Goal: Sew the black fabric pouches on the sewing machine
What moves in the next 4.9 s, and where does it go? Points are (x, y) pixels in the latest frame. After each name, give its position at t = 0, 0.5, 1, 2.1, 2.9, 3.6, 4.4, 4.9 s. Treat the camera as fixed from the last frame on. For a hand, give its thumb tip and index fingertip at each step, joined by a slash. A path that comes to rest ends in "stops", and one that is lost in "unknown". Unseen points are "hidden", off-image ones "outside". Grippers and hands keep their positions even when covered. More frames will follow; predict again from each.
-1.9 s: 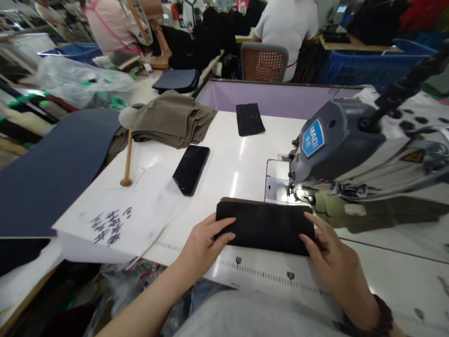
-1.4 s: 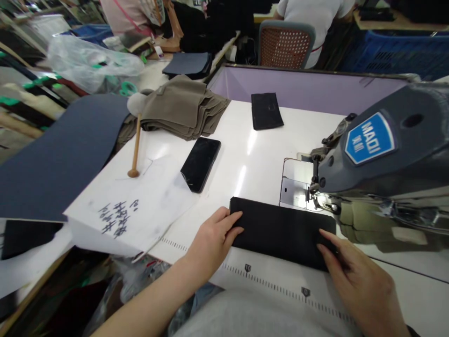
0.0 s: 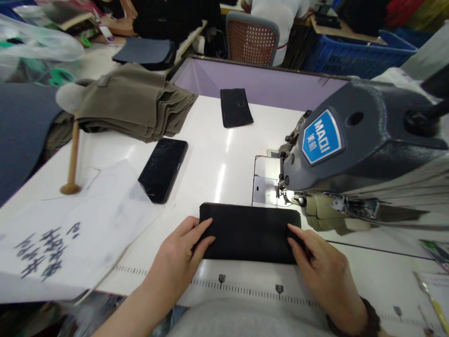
left hand: (210, 233)/(214, 222) (211, 233)/(215, 222) (211, 233)/(215, 222) (210, 236)/(214, 223) (209, 233)/(215, 220) (211, 229)/(215, 219) (212, 227)/(215, 219) (216, 229)/(228, 220)
right hand: (295, 241)/(289, 228) (296, 243)/(289, 230) (297, 242)/(289, 231) (298, 251)/(290, 242) (294, 253)/(290, 238) (294, 246)/(288, 238) (297, 242)/(290, 229) (292, 237)/(288, 228)

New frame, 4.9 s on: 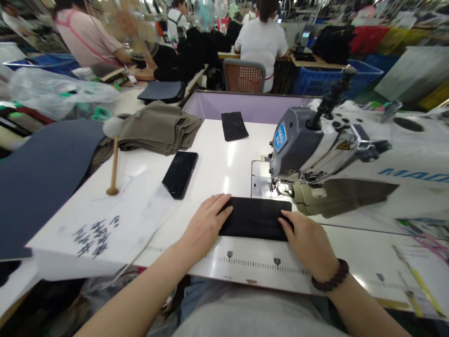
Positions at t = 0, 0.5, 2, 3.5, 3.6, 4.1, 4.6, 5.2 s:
black fabric pouch: (255, 218) (254, 216) (261, 187) (262, 180) (263, 179) (261, 177) (261, 172) (258, 166)
left hand: (223, 214)/(232, 208) (253, 220)/(245, 212) (266, 198)/(267, 191) (272, 195)/(267, 185) (273, 199)/(268, 195) (273, 208)/(272, 205) (272, 202)/(271, 200) (270, 195)/(270, 191)
right hand: (283, 219)/(281, 214) (266, 221)/(257, 211) (281, 217)/(272, 210) (282, 209)/(277, 200) (282, 212)/(277, 206) (282, 216)/(277, 212) (281, 210)/(275, 205) (279, 206)/(275, 198)

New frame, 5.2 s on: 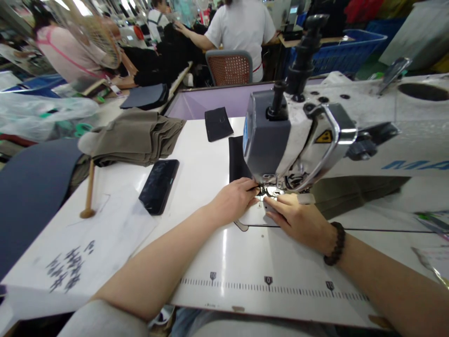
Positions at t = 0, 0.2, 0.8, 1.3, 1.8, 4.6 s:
black fabric pouch: (243, 168) (242, 167) (223, 180) (224, 211) (225, 203) (225, 260)
left hand: (258, 199)/(259, 195) (260, 198)/(258, 194) (262, 210)/(255, 200) (256, 237)/(259, 231) (256, 224)/(263, 217) (216, 217)/(216, 194)
right hand: (269, 212)/(265, 202) (270, 213)/(265, 202) (272, 213)/(266, 204) (272, 238)/(270, 232) (270, 227)/(269, 220) outside/(302, 310)

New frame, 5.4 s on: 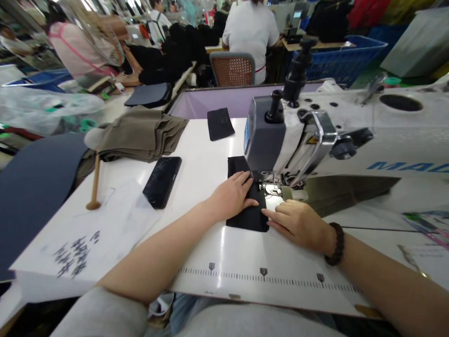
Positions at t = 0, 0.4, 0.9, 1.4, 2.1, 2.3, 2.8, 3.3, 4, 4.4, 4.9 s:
black fabric pouch: (246, 193) (246, 186) (246, 184) (246, 183) (247, 180) (247, 181) (243, 175) (240, 166) (239, 161) (222, 182) (221, 203)
left hand: (259, 203)/(253, 181) (257, 197)/(253, 179) (257, 194)/(254, 177) (257, 192)/(254, 175) (257, 189)/(256, 172) (256, 200)/(256, 196) (256, 205)/(257, 205) (254, 195)/(257, 195) (254, 189)/(256, 189) (250, 199)/(247, 199) (255, 221)/(252, 222)
right hand: (269, 221)/(263, 214) (268, 214)/(262, 206) (268, 211)/(261, 203) (268, 210)/(261, 203) (269, 207)/(262, 198) (269, 215)/(263, 209) (267, 217)/(263, 210) (265, 209)/(261, 197) (265, 209)/(261, 197) (266, 210)/(262, 197) (269, 225)/(265, 217)

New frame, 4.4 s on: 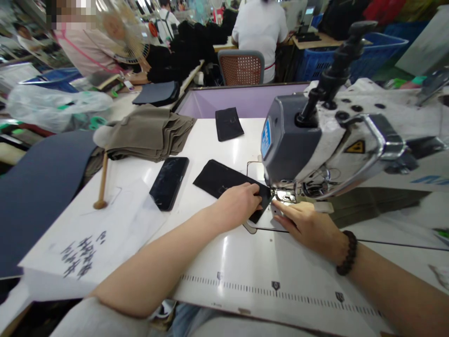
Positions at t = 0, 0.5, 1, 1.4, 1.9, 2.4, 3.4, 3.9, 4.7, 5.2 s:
black fabric pouch: (233, 186) (234, 210) (234, 205) (234, 194) (233, 182) (234, 179) (227, 167) (223, 146) stops
olive and black fabric pouch piece: hidden hidden hidden hidden hidden hidden hidden (357, 203) (349, 202) outside
left hand: (262, 205)/(257, 204) (268, 230)/(263, 229) (268, 231)/(271, 227) (265, 216)/(270, 212) (264, 200)/(268, 199) (265, 197)/(268, 196) (242, 180)/(246, 179) (232, 196)/(247, 192) (232, 237)/(246, 233) (304, 326)/(328, 315)
right hand: (278, 217)/(273, 202) (283, 235)/(277, 225) (280, 236)/(277, 227) (280, 221)/(276, 213) (281, 218)/(274, 206) (280, 219)/(275, 206) (279, 219)/(274, 206) (313, 217)/(313, 216) (363, 194)/(353, 201) outside

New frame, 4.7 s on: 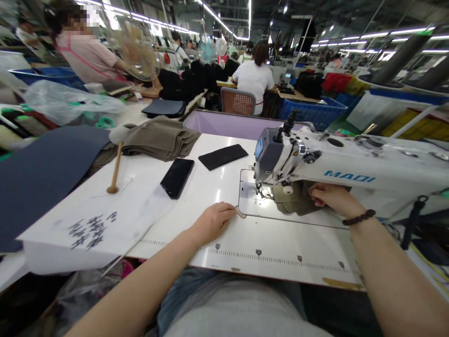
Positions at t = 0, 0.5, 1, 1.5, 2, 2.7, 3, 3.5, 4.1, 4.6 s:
olive and black fabric pouch piece: (305, 196) (308, 253) (245, 221) (248, 208) (244, 210) (244, 211) (243, 211) (243, 210) stops
left hand: (229, 215)/(239, 215) (276, 267)/(290, 258) (215, 244)/(224, 240) (212, 211)/(220, 202) (214, 216)/(218, 207) (214, 217)/(217, 207) (215, 216)/(217, 206) (215, 216)/(217, 206) (215, 210)/(218, 205) (216, 209)/(217, 205)
right hand: (313, 191)/(308, 197) (299, 282)/(299, 294) (286, 260)/(279, 250) (272, 220)/(279, 200) (269, 225)/(265, 215) (266, 223)/(265, 215) (265, 225)/(264, 215) (265, 223)/(264, 215) (268, 218)/(264, 214) (269, 217)/(265, 214)

